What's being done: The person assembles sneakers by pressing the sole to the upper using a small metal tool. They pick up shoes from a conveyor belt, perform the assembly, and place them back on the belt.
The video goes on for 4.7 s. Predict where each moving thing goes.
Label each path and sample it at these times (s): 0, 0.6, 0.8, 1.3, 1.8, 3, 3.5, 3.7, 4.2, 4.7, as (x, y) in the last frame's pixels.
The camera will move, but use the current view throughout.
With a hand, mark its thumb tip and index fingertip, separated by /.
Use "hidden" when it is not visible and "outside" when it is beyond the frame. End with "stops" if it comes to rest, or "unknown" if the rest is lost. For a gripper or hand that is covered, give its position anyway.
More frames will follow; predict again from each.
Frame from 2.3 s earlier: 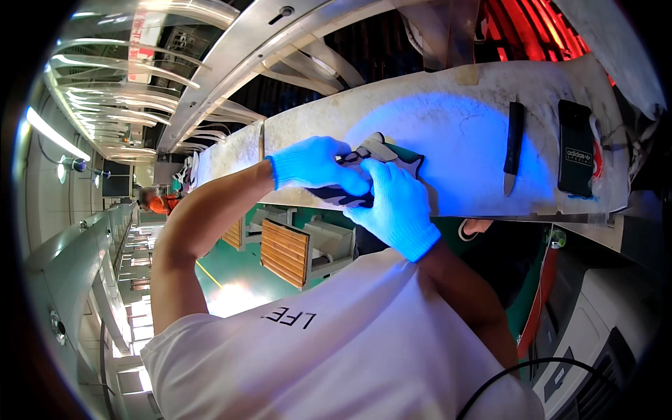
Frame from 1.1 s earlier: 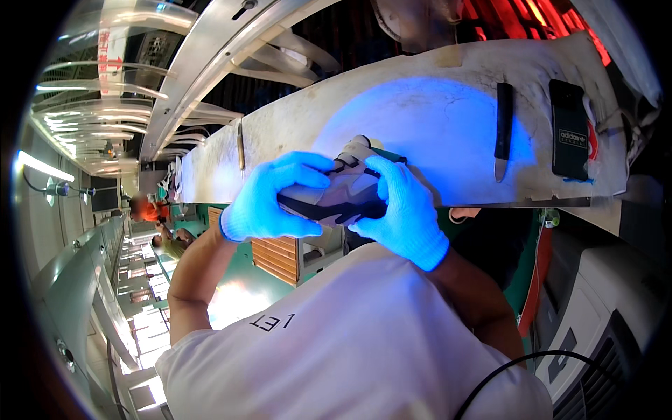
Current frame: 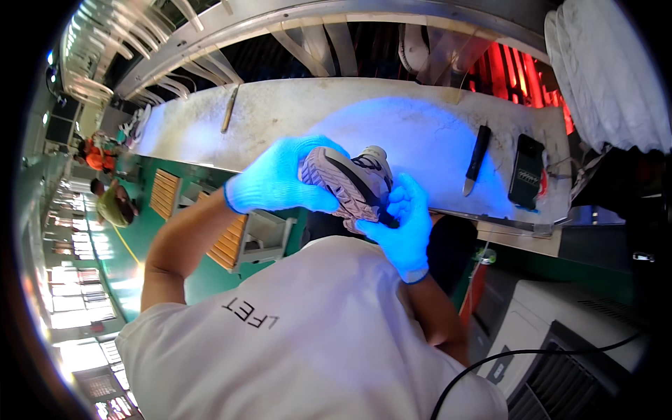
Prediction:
gray and black sneaker with pink sole: (350, 187) (408, 179) (409, 189) (343, 218) (328, 202) (383, 222) (388, 222) (388, 218) (383, 211) (379, 209)
left hand: (332, 210)/(347, 162) (382, 242)/(377, 215) (390, 246)/(384, 220) (348, 267)/(342, 235) (316, 271)/(310, 236) (384, 303)/(385, 259) (386, 290)/(389, 266) (383, 287)/(381, 259) (393, 286)/(381, 254) (374, 250)/(368, 202)
right hand: (353, 224)/(396, 177) (396, 214)/(413, 180) (393, 232)/(430, 189) (315, 252)/(323, 210) (306, 268)/(325, 207) (368, 301)/(400, 257) (386, 294)/(397, 254) (388, 291)/(390, 252) (384, 281)/(391, 247) (370, 261)/(393, 210)

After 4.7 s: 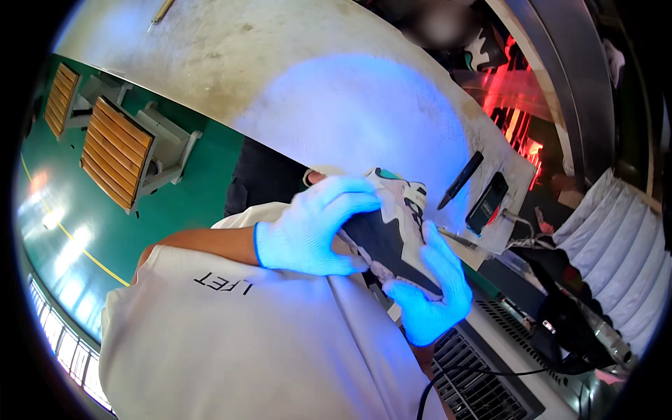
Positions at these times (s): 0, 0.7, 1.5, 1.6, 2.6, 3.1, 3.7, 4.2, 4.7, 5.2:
gray and black sneaker with pink sole: (388, 231) (386, 184) (399, 204) (400, 200) (393, 186) (400, 186) (379, 157) (431, 169) (449, 197) (448, 153)
left hand: (366, 266)/(375, 216) (393, 271)/(407, 236) (399, 234)/(417, 197) (394, 227)/(422, 186) (372, 210)/(381, 189) (384, 200)/(399, 176) (347, 147)/(386, 106) (408, 210)/(436, 142) (417, 220)/(447, 160) (417, 166)/(467, 85)
right hand: (374, 291)/(417, 250) (384, 270)/(392, 267) (387, 222)/(410, 187) (389, 220)/(411, 185) (389, 221)/(413, 185) (394, 204)/(406, 163) (436, 148)/(429, 140) (471, 175)/(468, 126) (492, 256)/(501, 156) (494, 159)/(499, 139)

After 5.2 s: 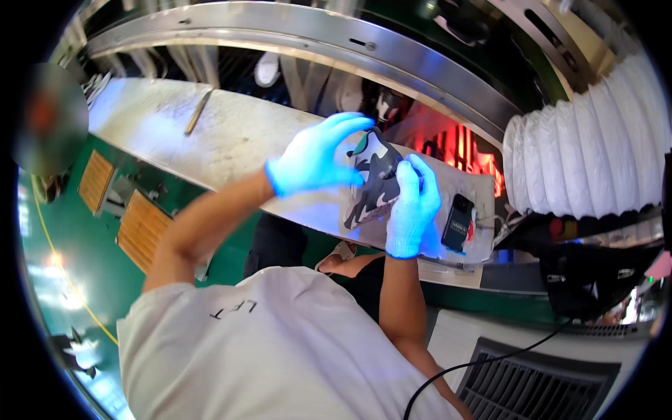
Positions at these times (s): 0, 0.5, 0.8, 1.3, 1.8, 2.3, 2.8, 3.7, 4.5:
gray and black sneaker with pink sole: (375, 178) (326, 250) (315, 264) (313, 259) (308, 257) (308, 259) (324, 262) (346, 243) (290, 213)
black-handled metal knife tool: (421, 206) (421, 206) (421, 206) (421, 206) (421, 206) (421, 206) (421, 206) (421, 206) (403, 194)
left hand: (356, 194)/(365, 131) (321, 285)/(308, 230) (303, 295)/(298, 253) (305, 291)/(296, 267) (301, 285)/(287, 262) (304, 289)/(300, 250) (326, 292)/(323, 230) (346, 277)/(342, 225) (282, 256)/(273, 187)
right hand: (403, 167)/(412, 156) (320, 286)/(339, 258) (316, 293)/(329, 269) (310, 295)/(321, 269) (302, 284)/(312, 265) (302, 285)/(327, 245) (312, 297)/(346, 231) (327, 275)/(369, 217) (392, 186)/(409, 170)

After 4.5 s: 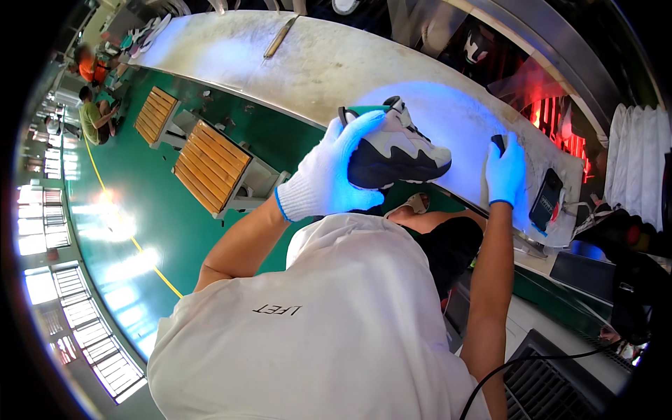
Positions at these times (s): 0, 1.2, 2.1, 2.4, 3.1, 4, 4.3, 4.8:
gray and black sneaker with pink sole: (395, 147) (402, 137) (401, 137) (398, 137) (395, 131) (436, 148) (448, 156) (449, 156)
black-handled metal knife tool: (498, 155) (456, 134) (453, 136) (448, 137) (440, 116) (495, 160) (493, 159) (490, 148)
left hand: (375, 195)/(380, 114) (397, 183)/(391, 105) (398, 181)/(397, 102) (397, 165)/(390, 107) (385, 143)/(384, 107) (400, 154)/(421, 111) (428, 181)/(466, 109) (435, 180)/(476, 121)
right hand: (489, 144)/(507, 132) (502, 112)/(480, 112) (500, 110)/(476, 113) (493, 110)/(470, 110) (441, 69)/(439, 83) (485, 134)/(478, 131) (472, 135)/(470, 133) (511, 115)/(495, 125)

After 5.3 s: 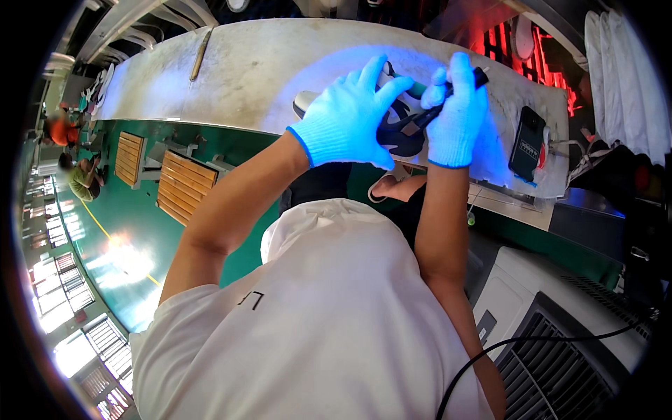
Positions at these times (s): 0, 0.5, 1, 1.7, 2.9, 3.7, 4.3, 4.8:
gray and black sneaker with pink sole: (391, 121) (385, 117) (385, 119) (378, 126) (376, 129) (378, 130) (372, 130) (353, 167)
black-handled metal knife tool: (441, 105) (480, 132) (488, 143) stops
left hand: (385, 150)/(411, 83) (385, 156)/(408, 93) (379, 163)/(406, 100) (372, 163)/(398, 106) (379, 168)/(395, 105) (373, 163)/(397, 109) (369, 171)/(396, 111) (363, 196)/(352, 163)
right hand: (465, 56)/(452, 72) (448, 127)/(486, 111) (397, 157)/(411, 122) (399, 167)/(400, 127) (408, 160)/(402, 136) (408, 162)/(405, 145) (389, 165)/(397, 142) (392, 188)/(396, 155)

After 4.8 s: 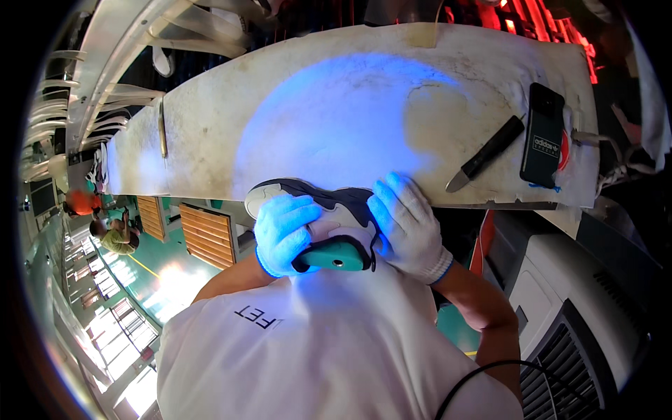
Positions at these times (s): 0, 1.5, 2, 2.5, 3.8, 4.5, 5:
gray and black sneaker with pink sole: (328, 220) (304, 107) hidden hidden hidden hidden hidden
black-handled metal knife tool: (485, 153) (393, 146) (443, 124) (441, 119) (465, 132) (460, 143) (439, 137)
left hand: (342, 253)/(318, 228) (291, 156)/(275, 109) unknown
right hand: (379, 226)/(371, 196) (383, 142)/(394, 130) (429, 120)/(446, 101) (438, 123)/(449, 107) (464, 133)/(482, 117) (450, 147)/(470, 127) (417, 131)/(446, 105)

